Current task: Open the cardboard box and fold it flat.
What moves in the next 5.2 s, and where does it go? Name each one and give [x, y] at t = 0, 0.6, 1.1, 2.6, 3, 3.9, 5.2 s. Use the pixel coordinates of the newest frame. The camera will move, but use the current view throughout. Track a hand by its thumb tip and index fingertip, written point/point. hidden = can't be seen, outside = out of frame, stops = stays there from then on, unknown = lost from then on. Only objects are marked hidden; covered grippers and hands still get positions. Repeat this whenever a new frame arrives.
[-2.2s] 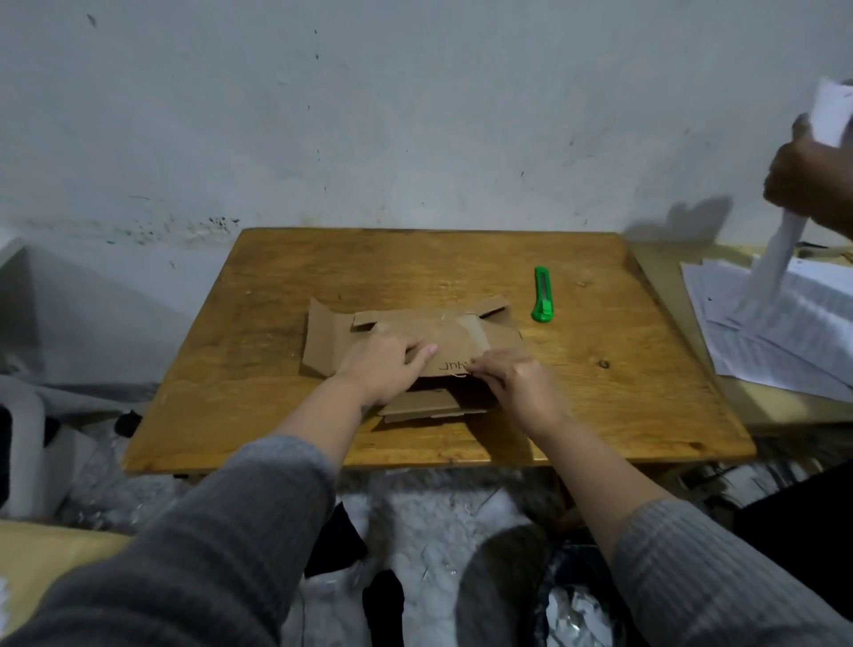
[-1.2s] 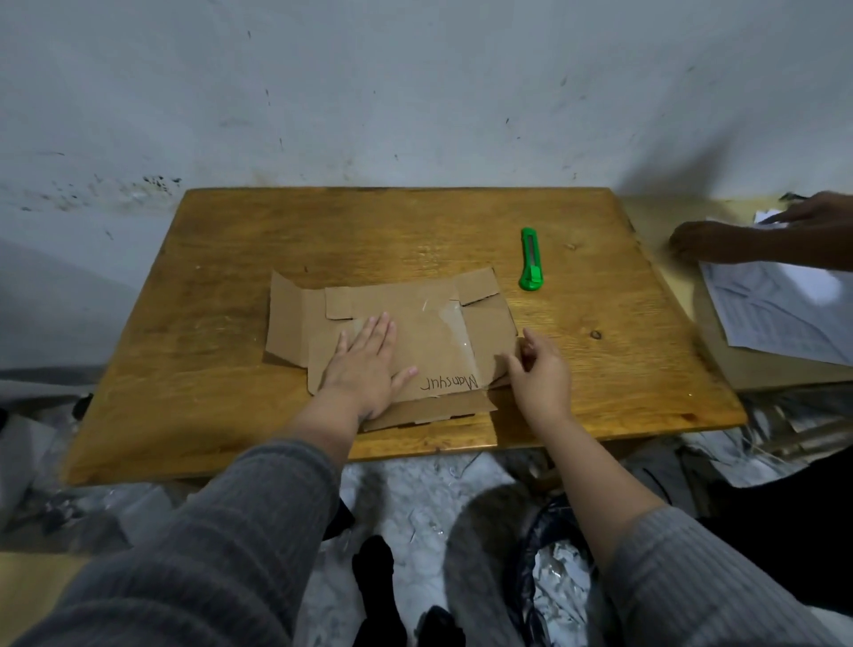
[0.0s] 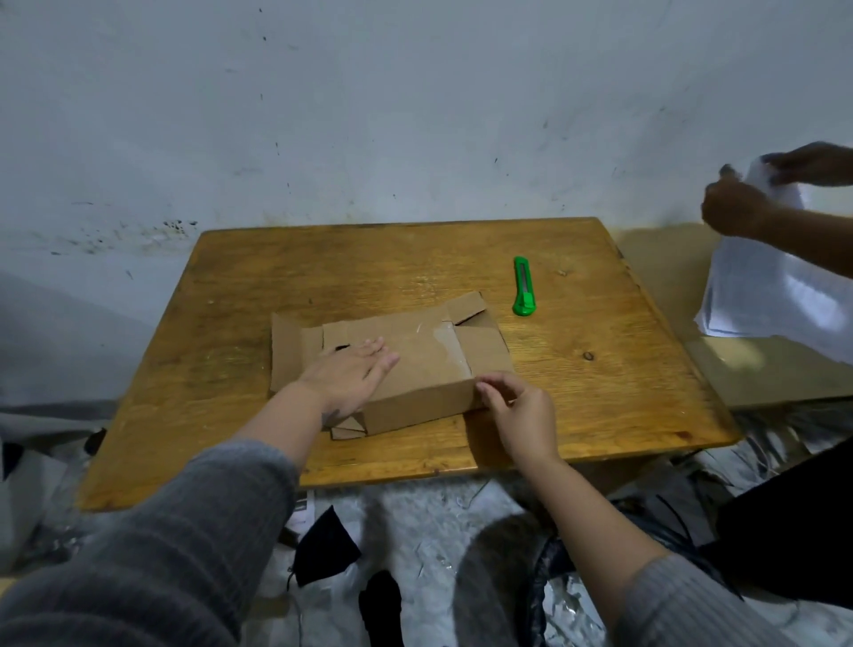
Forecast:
brown cardboard box: [397, 365] [386, 328] [386, 329] [384, 305] [388, 305] [381, 312] [365, 320]
left hand: [396, 356]/[388, 340] [393, 353]/[387, 324] [399, 351]/[384, 318] [415, 320]/[402, 288] [435, 310]/[401, 284] [439, 318]/[399, 289] [370, 331]/[363, 303]
right hand: [482, 383]/[477, 374] [481, 318]/[488, 301] [431, 351]/[452, 321] [445, 311]/[445, 300] [447, 318]/[459, 290] [436, 292]/[427, 269] [404, 300]/[410, 273]

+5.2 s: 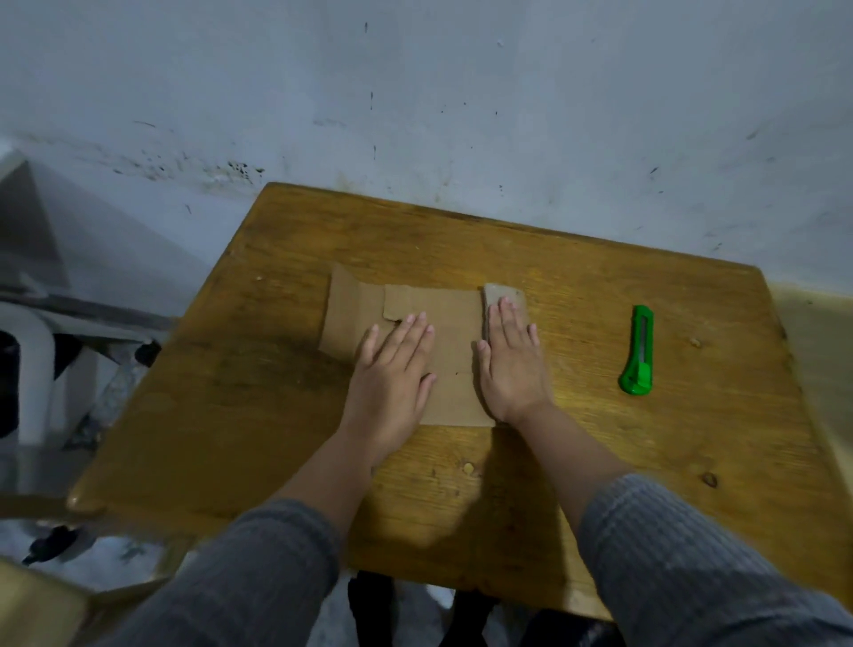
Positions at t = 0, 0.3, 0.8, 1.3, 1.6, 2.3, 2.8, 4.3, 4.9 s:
brown cardboard box: [429, 351] [430, 367] [428, 367] [460, 371] [468, 366] [484, 369] [478, 367] stops
left hand: [431, 372]/[431, 331] [358, 371]/[303, 314] [356, 348]/[355, 359] [445, 339]/[430, 308] [475, 358]/[445, 311] [491, 367]/[464, 324] [480, 378]/[462, 316] [468, 347]/[469, 305] [468, 350]/[463, 308]
right hand: [483, 338]/[498, 301] [485, 353]/[504, 316] [484, 351]/[502, 315] [484, 350]/[502, 314] [495, 352]/[504, 314] [506, 347]/[521, 307] [503, 347]/[518, 307] [492, 355]/[510, 316] [496, 354]/[513, 318]

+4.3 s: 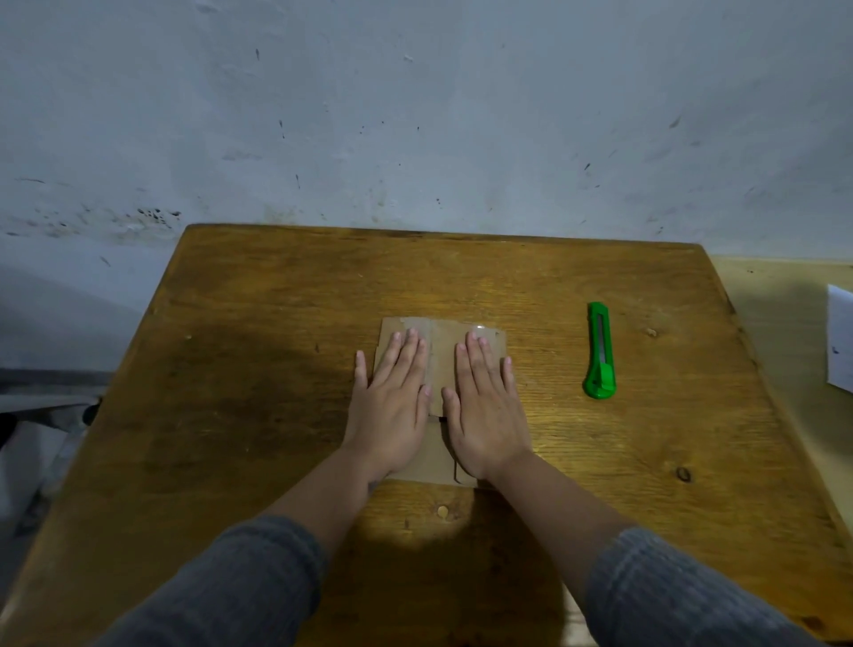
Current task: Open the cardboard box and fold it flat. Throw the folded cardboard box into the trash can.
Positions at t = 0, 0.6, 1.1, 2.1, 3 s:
brown cardboard box: [437, 402] [438, 400] [430, 398] outside outside
left hand: [425, 381]/[420, 334] [427, 382]/[416, 337] [416, 384]/[388, 342] outside outside
right hand: [452, 385]/[465, 338] [456, 382]/[469, 340] [459, 385]/[460, 348] outside outside

